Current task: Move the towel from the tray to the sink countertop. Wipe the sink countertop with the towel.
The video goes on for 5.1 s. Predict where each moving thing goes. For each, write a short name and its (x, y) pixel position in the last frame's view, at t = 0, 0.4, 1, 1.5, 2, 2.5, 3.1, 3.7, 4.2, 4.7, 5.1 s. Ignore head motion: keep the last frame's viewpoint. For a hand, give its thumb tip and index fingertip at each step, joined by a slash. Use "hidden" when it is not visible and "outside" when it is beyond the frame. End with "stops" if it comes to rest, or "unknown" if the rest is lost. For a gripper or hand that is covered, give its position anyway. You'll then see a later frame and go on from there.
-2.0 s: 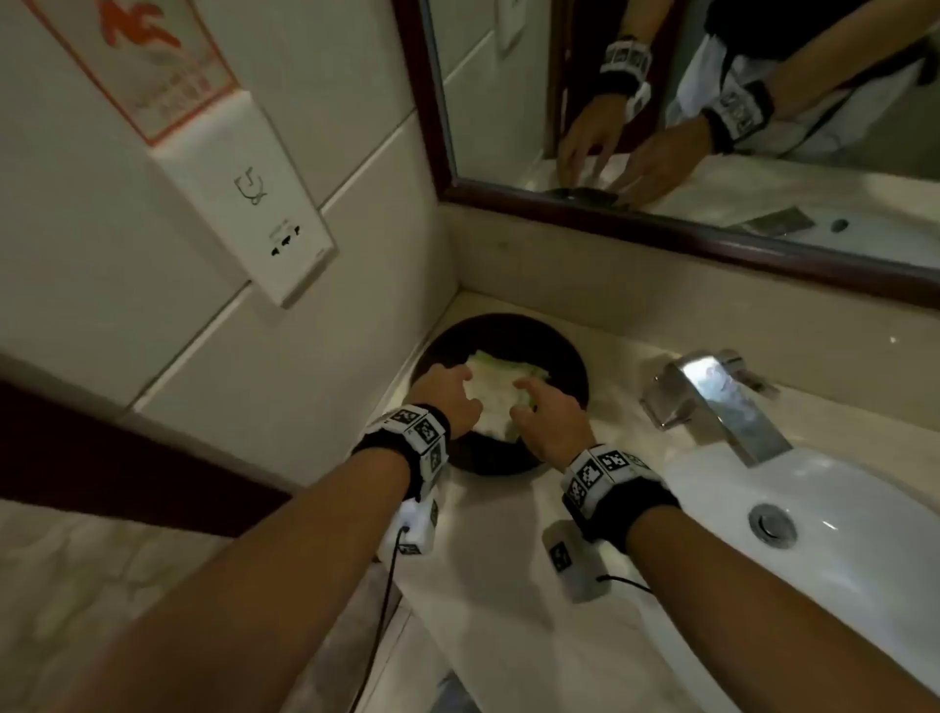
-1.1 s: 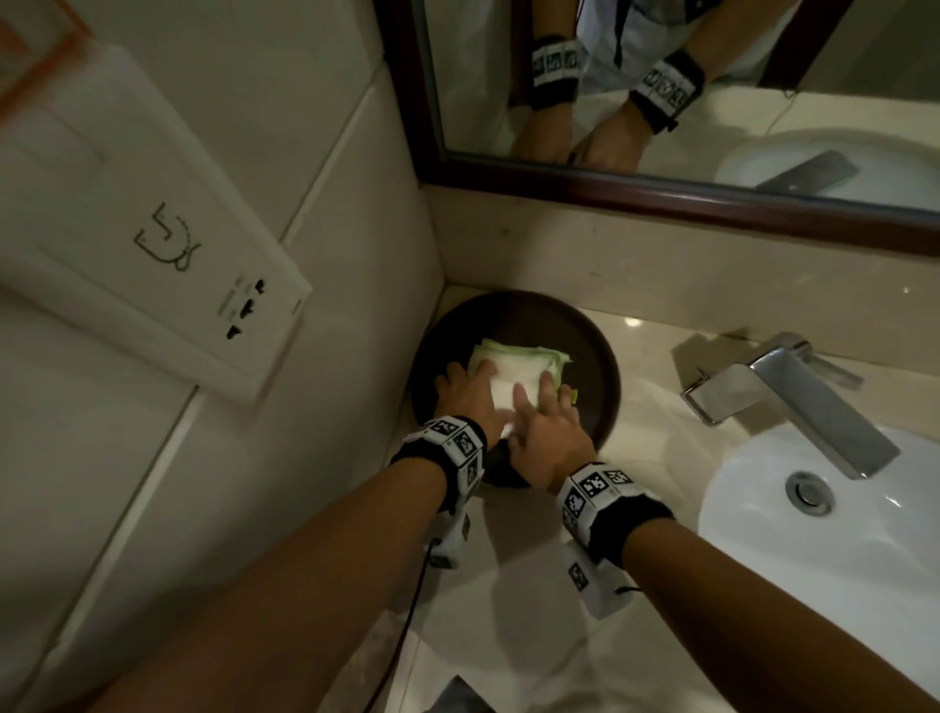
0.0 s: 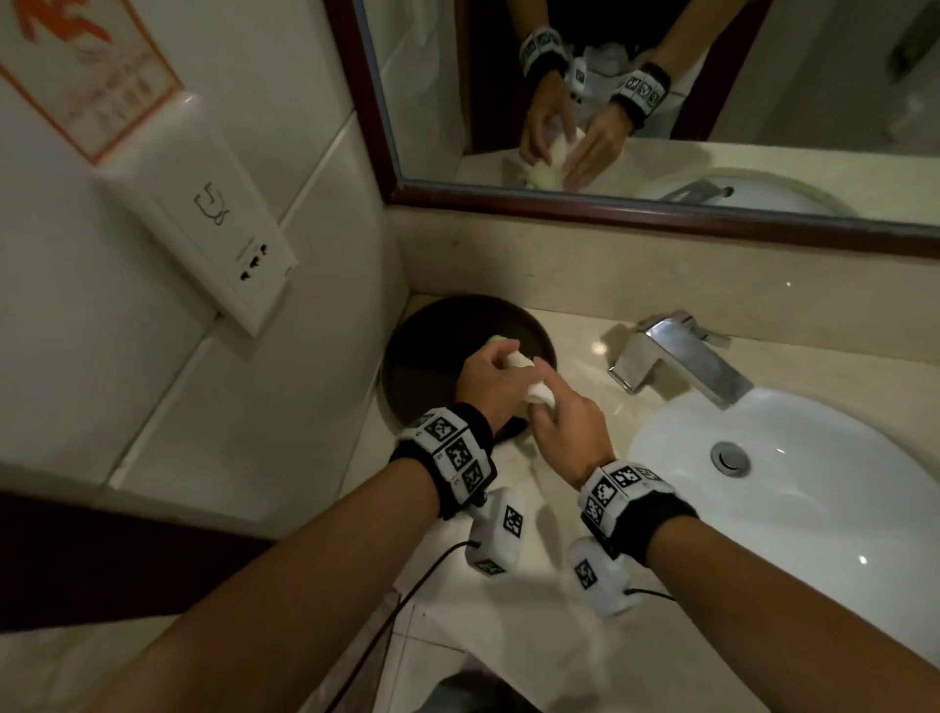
white towel with green trim: (526, 376) (617, 372) (591, 453) (590, 440) (589, 455) (584, 494) (603, 430) (566, 556) (561, 478) (523, 543) (473, 509)
left hand: (538, 370)/(520, 344) (555, 402)/(547, 394) (499, 503)/(475, 460) (495, 523)/(461, 459) (495, 525)/(461, 459) (495, 523)/(459, 458) (493, 523)/(457, 458) (481, 521)/(461, 471) (419, 580)/(415, 523) (398, 600)/(401, 551) (378, 611)/(392, 562)
right hand: (538, 404)/(536, 355) (627, 389)/(619, 359) (558, 479)/(566, 435) (555, 459)/(565, 419) (556, 486)/(563, 444) (554, 528)/(556, 480) (567, 457)/(576, 415) (530, 602)/(540, 545) (525, 501)/(544, 457) (481, 576)/(501, 523) (430, 536)/(450, 487)

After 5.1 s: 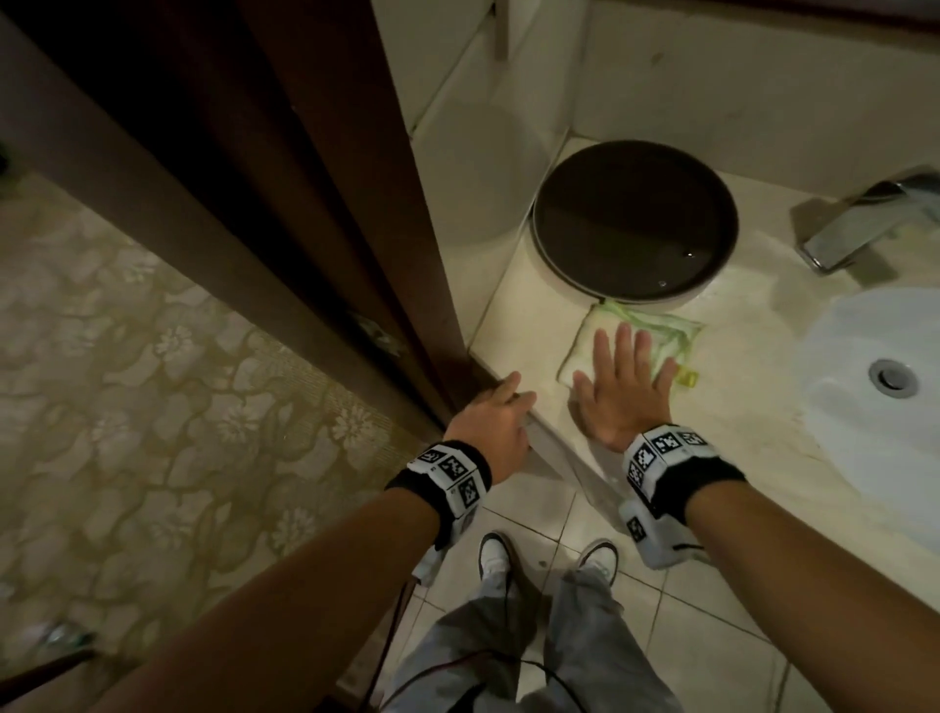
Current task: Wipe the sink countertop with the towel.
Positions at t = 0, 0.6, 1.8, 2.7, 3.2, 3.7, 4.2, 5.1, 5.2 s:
white towel with green trim: (632, 353) (685, 389) (579, 390) (588, 395) (689, 474) (687, 460) (701, 427) (715, 431) (722, 416)
left hand: (521, 428)/(534, 391) (513, 432)/(531, 389) (475, 430)/(484, 407) (508, 446)/(515, 425) (622, 421)/(612, 370) (615, 427)/(604, 372) stops
right hand: (579, 372)/(602, 332) (637, 410)/(660, 368) (531, 416)/(555, 373) (551, 434)/(551, 385) (627, 503)/(652, 456) (635, 487)/(642, 437) (653, 453)/(656, 406) (665, 465)/(667, 418) (672, 448)/(673, 406)

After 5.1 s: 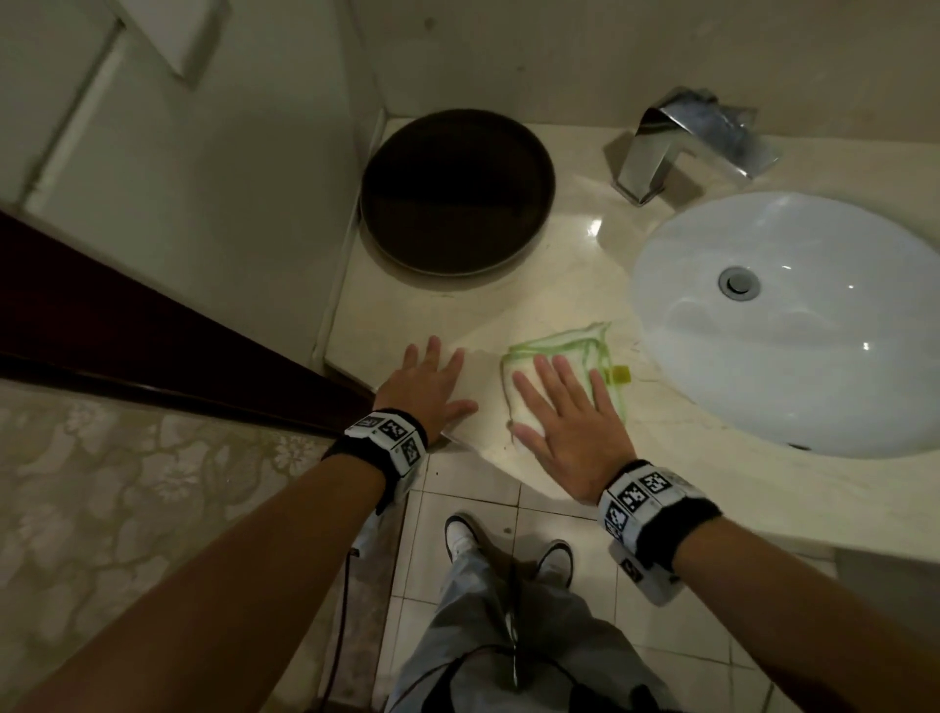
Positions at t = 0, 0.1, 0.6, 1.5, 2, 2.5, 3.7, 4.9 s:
white towel with green trim: (561, 381) (566, 364) (594, 293) (600, 356) (571, 447) (564, 410) (574, 450) (633, 362)
left hand: (475, 401)/(459, 344) (474, 401)/(458, 345) (473, 402)/(458, 346) (474, 404)/(459, 345) (484, 439)/(458, 348) (485, 437)/(457, 347) (485, 436)/(458, 346) (565, 467)/(569, 376)
right hand: (520, 425)/(522, 378) (525, 407)/(527, 365) (544, 311)/(558, 272) (551, 372)/(564, 330) (518, 481)/(536, 432) (505, 414)/(531, 375) (517, 473)/(537, 424) (585, 374)/(596, 332)

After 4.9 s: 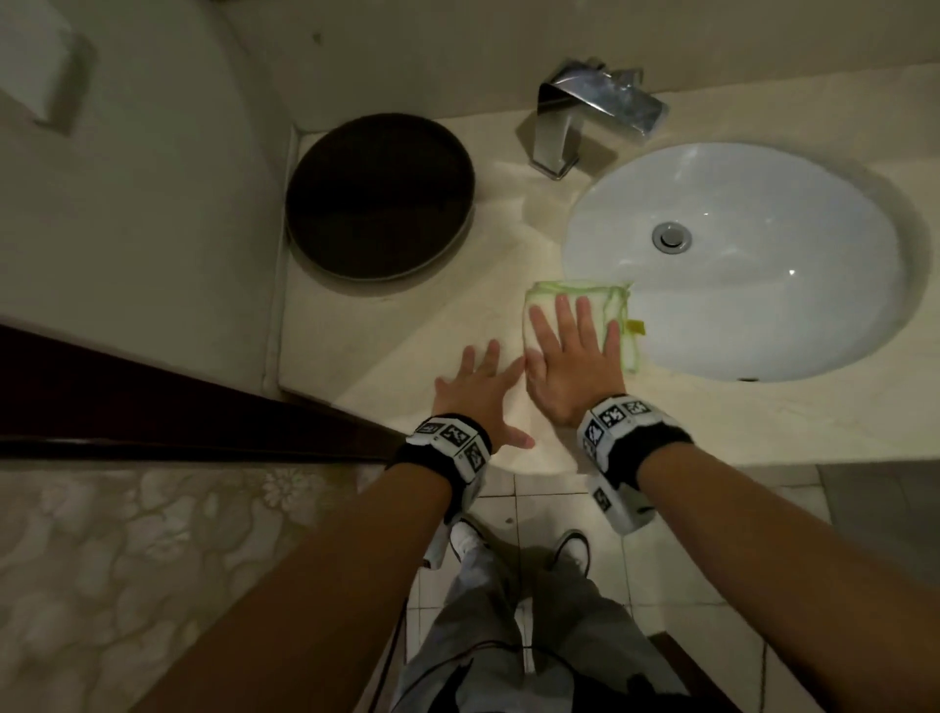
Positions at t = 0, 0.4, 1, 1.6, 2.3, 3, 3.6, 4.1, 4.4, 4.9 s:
white towel with green trim: (579, 328) (594, 336) (632, 408) (733, 414) (643, 401) (826, 415) (837, 406) (912, 410) (870, 411) outside
left hand: (532, 442)/(522, 353) (534, 443)/(526, 352) (532, 446)/(520, 354) (531, 445)/(521, 352) (533, 445)/(521, 352) (567, 411)/(556, 359) (737, 423)/(749, 372) (761, 451)/(788, 391) (764, 449)/(797, 390) (760, 446)/(787, 391)
right hand: (535, 348)/(539, 306) (550, 366)/(552, 320) (578, 442)/(580, 392) (680, 439)/(686, 387) (589, 431)/(595, 381) (748, 422)/(764, 378) (774, 438)/(781, 390) (839, 417)/(854, 379) (803, 428)/(819, 386) (892, 399)/(928, 369)

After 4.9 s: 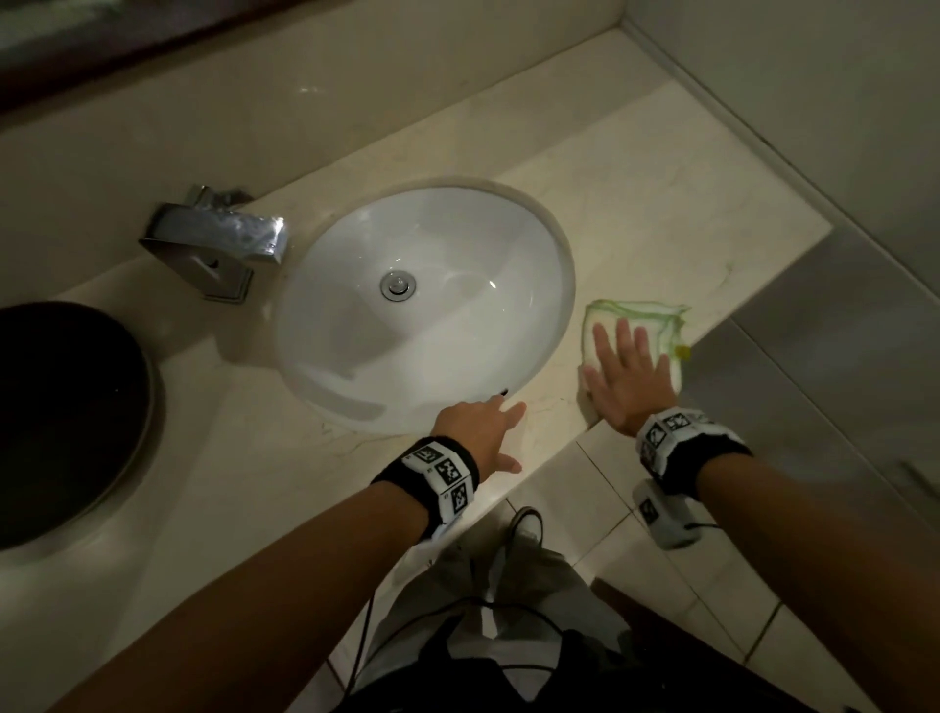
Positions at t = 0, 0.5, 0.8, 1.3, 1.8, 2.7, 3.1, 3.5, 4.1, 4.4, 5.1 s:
white towel with green trim: (633, 347) (613, 368) (677, 309) (676, 311) (733, 271) (786, 237) (740, 268) (774, 239) (739, 258) (742, 250) (719, 254)
left hand: (523, 462)/(523, 399) (520, 459)/(523, 396) (527, 454)/(523, 399) (628, 374)/(618, 324) (633, 376)/(628, 320) (680, 350)/(659, 291) stops
right hand: (589, 365)/(599, 328) (582, 404)/(578, 361) (638, 335)/(641, 299) (654, 350)/(634, 316) (699, 302)/(690, 266) (755, 262)/(743, 233) (708, 308)/(695, 274) (749, 273)/(733, 244) (706, 291)/(692, 262) (714, 285)/(703, 247) (691, 292)/(677, 262)

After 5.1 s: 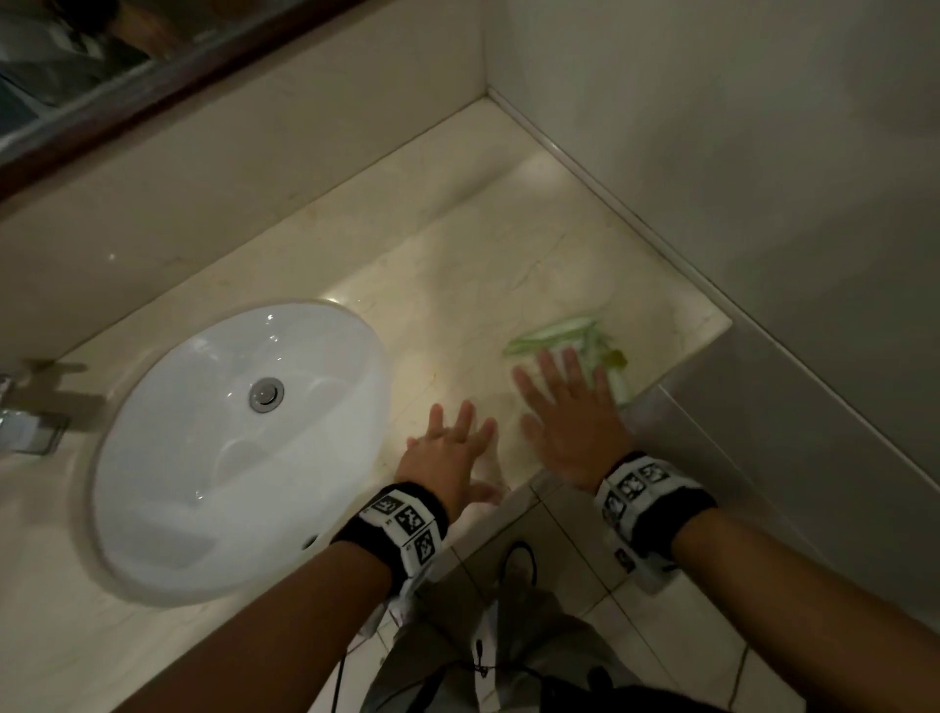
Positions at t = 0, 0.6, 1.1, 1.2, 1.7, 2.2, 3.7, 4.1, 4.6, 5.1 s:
white towel with green trim: (566, 366) (641, 305) (549, 379) (554, 368) (562, 356) (457, 436) (419, 395) (411, 420) (400, 393) (465, 349)
left hand: (501, 493)/(492, 416) (497, 494)/(491, 414) (498, 495)/(491, 415) (496, 494)/(489, 418) (401, 526)/(379, 461) (404, 528)/(377, 468) (387, 536)/(346, 531) (390, 535)/(344, 540) (388, 536)/(347, 534) (427, 468)/(408, 405)
right hand: (527, 418)/(522, 374) (601, 328)/(601, 290) (517, 425)/(506, 382) (524, 412)/(516, 368) (521, 388)/(519, 345) (443, 496)/(420, 456) (396, 438)/(381, 399) (387, 474)/(377, 428) (379, 447)/(366, 407) (446, 397)/(424, 361)

